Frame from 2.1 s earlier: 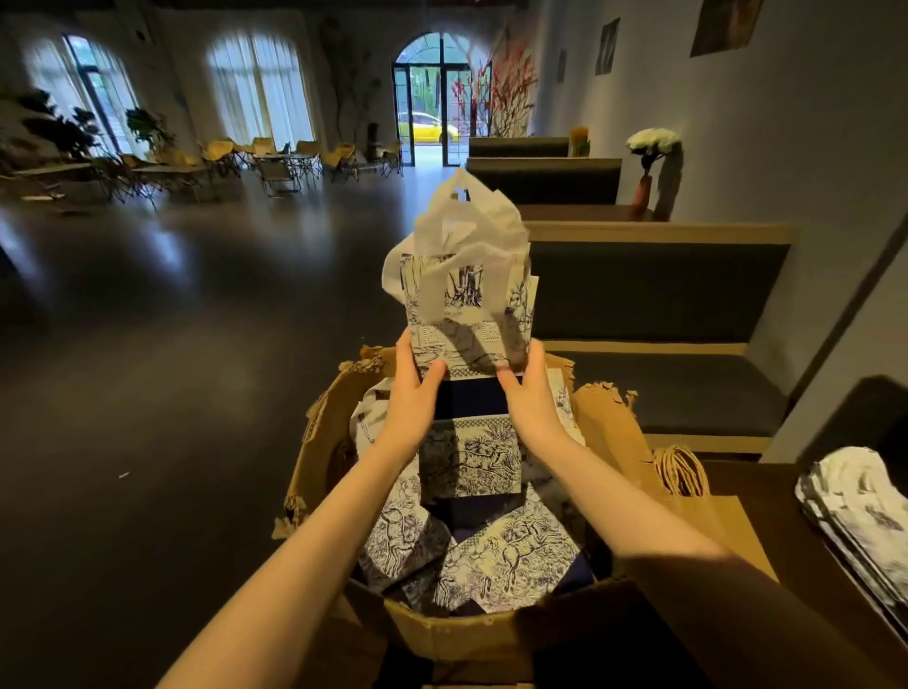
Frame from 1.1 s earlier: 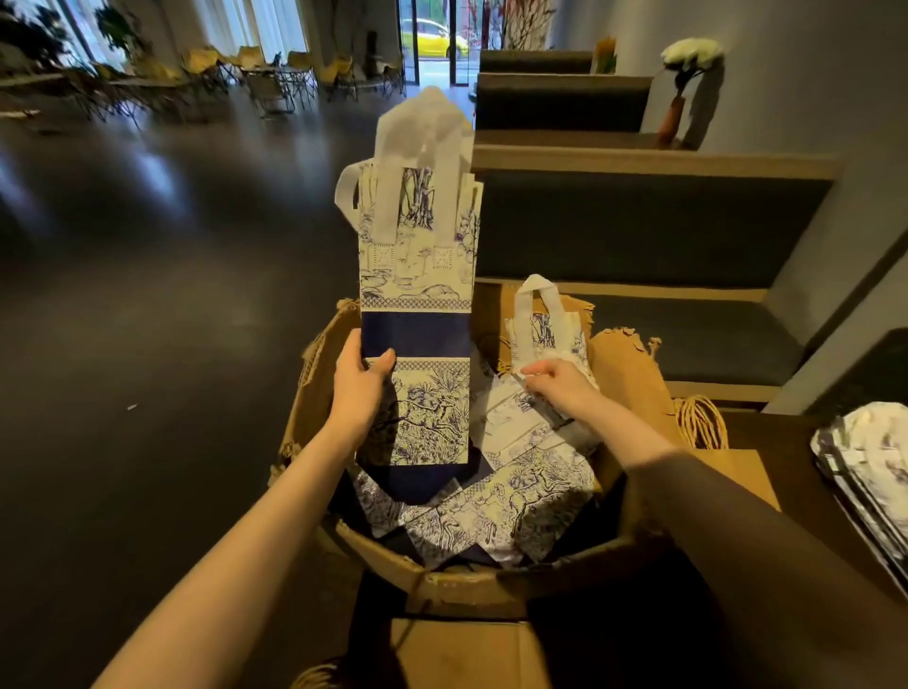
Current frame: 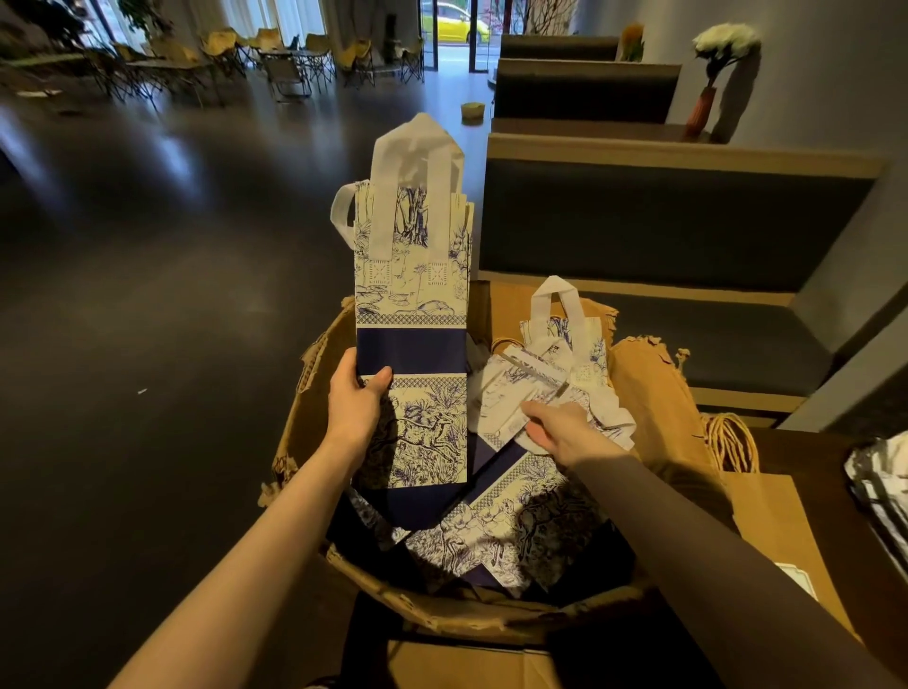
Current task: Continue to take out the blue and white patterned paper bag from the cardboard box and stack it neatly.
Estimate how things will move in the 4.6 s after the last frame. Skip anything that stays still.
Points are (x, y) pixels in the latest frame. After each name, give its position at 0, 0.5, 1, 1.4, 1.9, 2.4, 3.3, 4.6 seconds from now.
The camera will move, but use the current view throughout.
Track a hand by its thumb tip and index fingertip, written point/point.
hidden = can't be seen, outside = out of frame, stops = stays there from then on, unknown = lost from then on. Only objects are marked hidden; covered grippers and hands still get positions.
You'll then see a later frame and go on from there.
stack of blue and white patterned bags: (411, 342) (412, 341) (451, 312) (485, 257) (514, 315) (501, 362) (638, 273) outside
blue and white patterned bag with folded top: (497, 433) (510, 404) (618, 336) (566, 336) (523, 333) (505, 382) (665, 282) outside
left hand: (384, 366)/(381, 342) (384, 362)/(379, 339) (410, 329)/(444, 317) (517, 338)/(521, 344) (486, 347)/(443, 287) (477, 394)/(449, 332) (506, 324)/(542, 351) outside
right hand: (517, 409)/(539, 407) (553, 345)/(558, 355) (737, 215)/(715, 202) (684, 224)/(660, 215) (546, 323)/(555, 303) (527, 378)/(559, 338) (664, 321)/(698, 291) outside

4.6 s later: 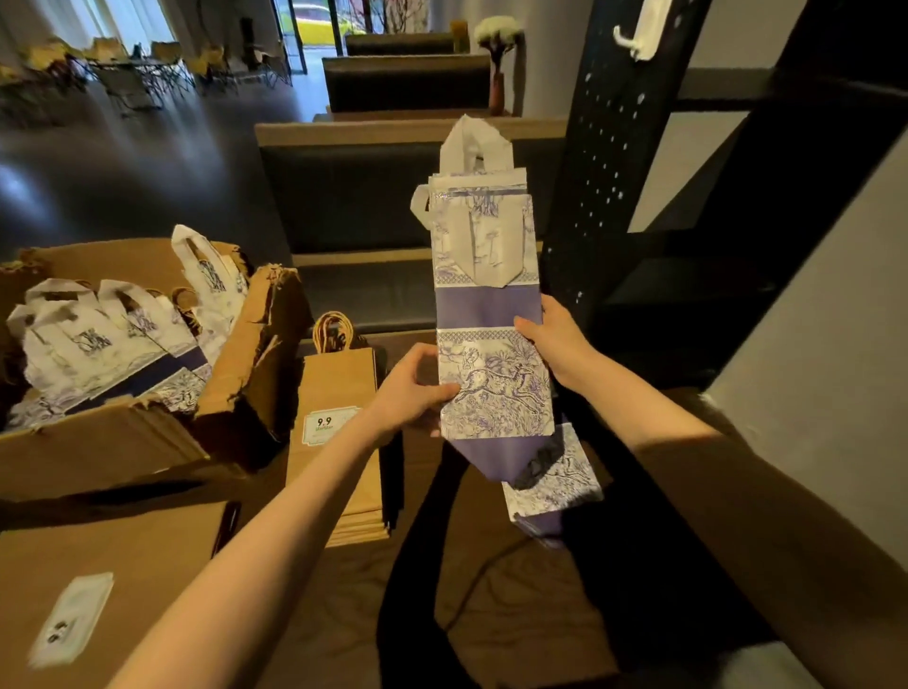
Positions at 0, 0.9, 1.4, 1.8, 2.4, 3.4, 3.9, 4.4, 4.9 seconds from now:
stack of blue and white patterned bags: (488, 310) (515, 409) (509, 422) (506, 419) (522, 358) stops
blue and white patterned bag with folded top: (488, 310) (546, 401) (541, 412) (540, 410) (542, 411) hidden hidden hidden hidden
left hand: (461, 386)/(448, 358) (530, 469)/(507, 440) (525, 468)/(507, 454) (531, 457)/(486, 440) (457, 340)/(457, 346) (20, 318)/(44, 328) outside/(3, 314) (26, 304)/(43, 307) (38, 317)/(45, 317)
right hand: (514, 318)/(513, 301) (565, 451)/(563, 413) (564, 467)/(577, 426) (554, 453)/(558, 427) (507, 329)/(495, 330) (145, 308)/(138, 321) (105, 310)/(107, 318) (144, 345)/(176, 325) (148, 361)/(215, 332)

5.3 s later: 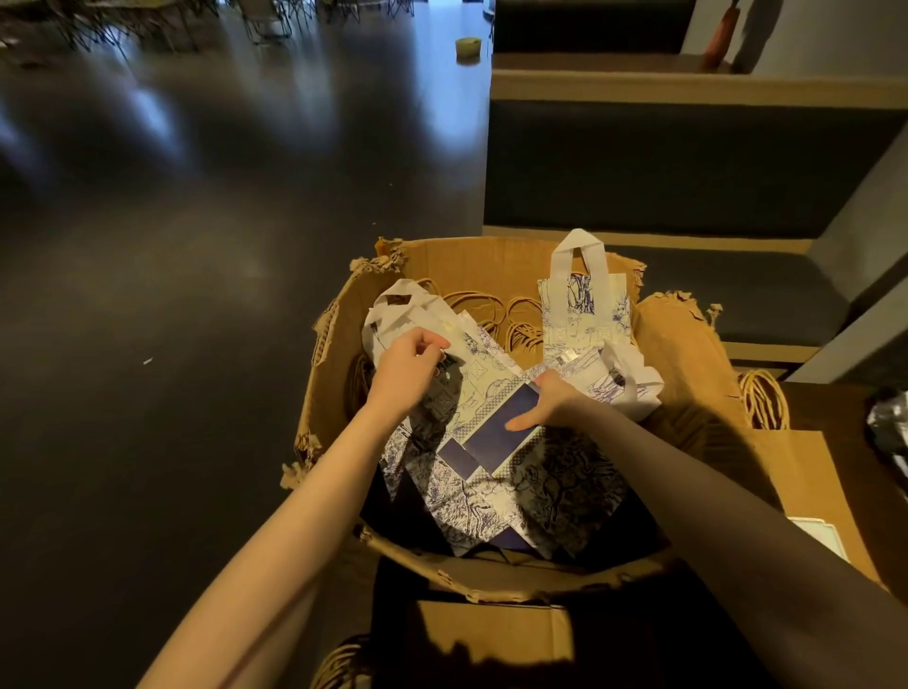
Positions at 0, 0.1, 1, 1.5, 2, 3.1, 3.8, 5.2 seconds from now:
stack of blue and white patterned bags: (502, 429) (504, 425) (528, 343) (532, 328) (521, 309) (480, 313) (471, 319) (485, 308)
blue and white patterned bag: hidden hidden hidden hidden (547, 474) (548, 463) (543, 450) (489, 315)
left hand: (432, 344)/(450, 346) (433, 343)/(451, 346) (469, 358)/(446, 313) (500, 331)/(475, 279) (524, 239)/(470, 157) (444, 338)/(445, 309) (439, 346)/(440, 317) (450, 334)/(431, 291)
right hand: (503, 422)/(530, 388) (509, 419)/(522, 393) (565, 346)/(567, 323) (560, 327)/(577, 288) (569, 238)/(608, 202) (582, 368)/(573, 385) (586, 408)/(583, 411) (523, 292)/(519, 298)

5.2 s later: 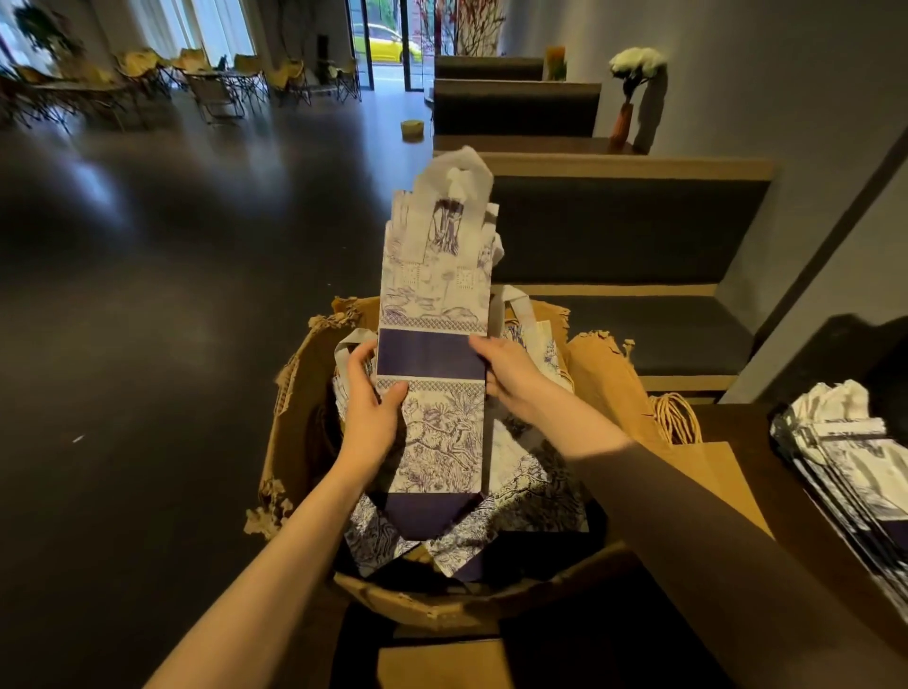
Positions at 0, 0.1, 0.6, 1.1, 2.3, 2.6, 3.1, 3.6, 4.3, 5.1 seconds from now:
stack of blue and white patterned bags: (433, 352) (436, 353) (498, 305) (604, 285) (798, 385) (802, 422) (776, 481) (767, 495) (762, 507) (795, 504)
blue and white patterned bag: (433, 355) (435, 356) (503, 315) (717, 315) outside outside outside outside outside outside
left hand: (403, 377)/(383, 340) (404, 378)/(389, 344) (469, 331)/(445, 286) (611, 344)/(625, 346) outside outside outside outside/(905, 542) outside/(882, 524) outside
right hand: (465, 336)/(463, 342) (465, 354)/(473, 342) (534, 313)/(551, 277) (698, 317)/(680, 299) outside outside outside outside outside outside

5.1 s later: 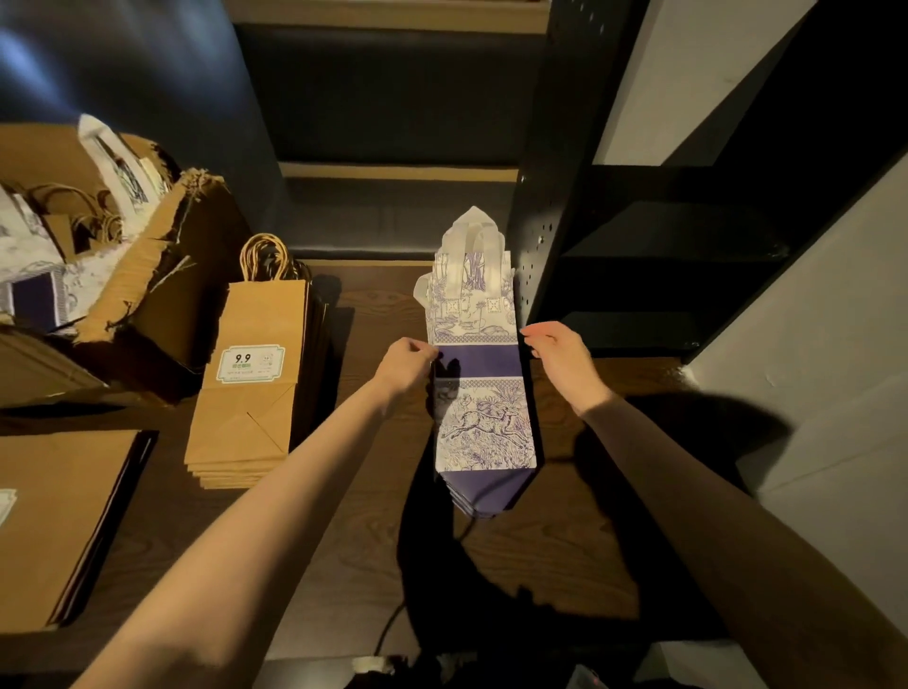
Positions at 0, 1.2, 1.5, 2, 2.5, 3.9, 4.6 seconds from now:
stack of blue and white patterned bags: (478, 361) (519, 333) stops
blue and white patterned bag: (478, 361) (410, 357) (410, 357) hidden hidden hidden hidden
stack of blue and white patterned bags: (36, 296) (36, 296) (36, 296) (36, 296) (49, 310) (14, 260) (8, 261)
left hand: (434, 346)/(439, 358) outside outside outside (41, 299)/(41, 266) outside outside
right hand: (534, 335)/(520, 328) (89, 199)/(89, 204) (33, 206)/(27, 214) (28, 229)/(19, 236) (68, 245)/(56, 246) (128, 260)/(175, 223) (127, 259)/(170, 242)

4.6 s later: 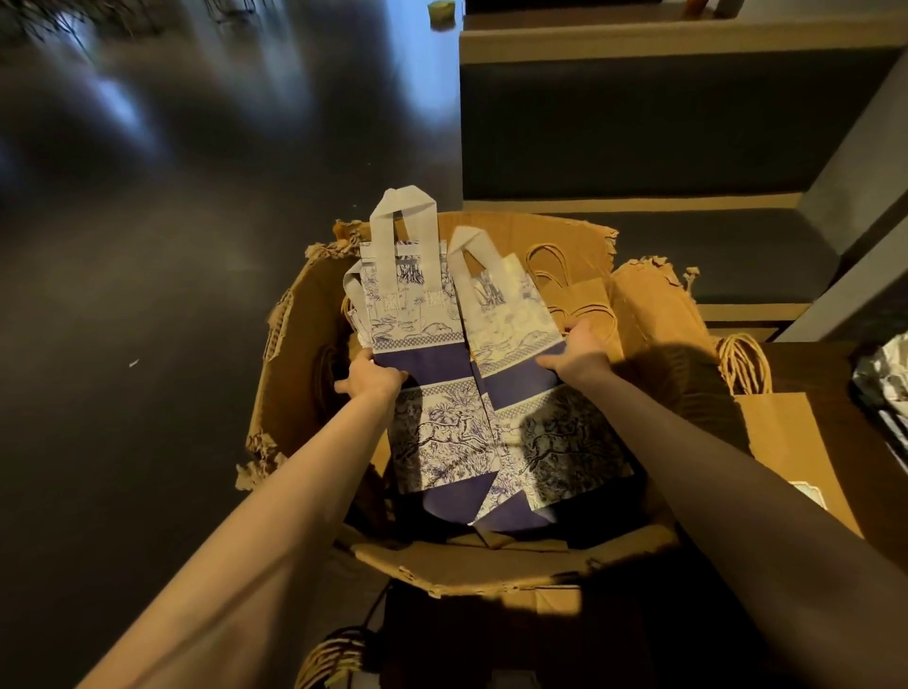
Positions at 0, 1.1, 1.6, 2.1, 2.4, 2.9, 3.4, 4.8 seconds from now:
stack of blue and white patterned bags: (423, 365) (456, 379) (484, 320) (507, 319) (508, 323) (503, 331) (498, 322) outside
left hand: (402, 372)/(380, 352) (403, 382)/(397, 371) (429, 283)/(399, 272) (478, 252)/(421, 176) (481, 233)/(426, 169) (487, 240)/(448, 183) (480, 262)/(432, 207) (887, 304)/(889, 304)
right hand: (536, 357)/(568, 333) (493, 348)/(502, 346) (521, 284)/(522, 264) (568, 208)/(594, 181) (577, 193)/(604, 175) (563, 210)/(598, 180) (543, 273)/(559, 222) outside

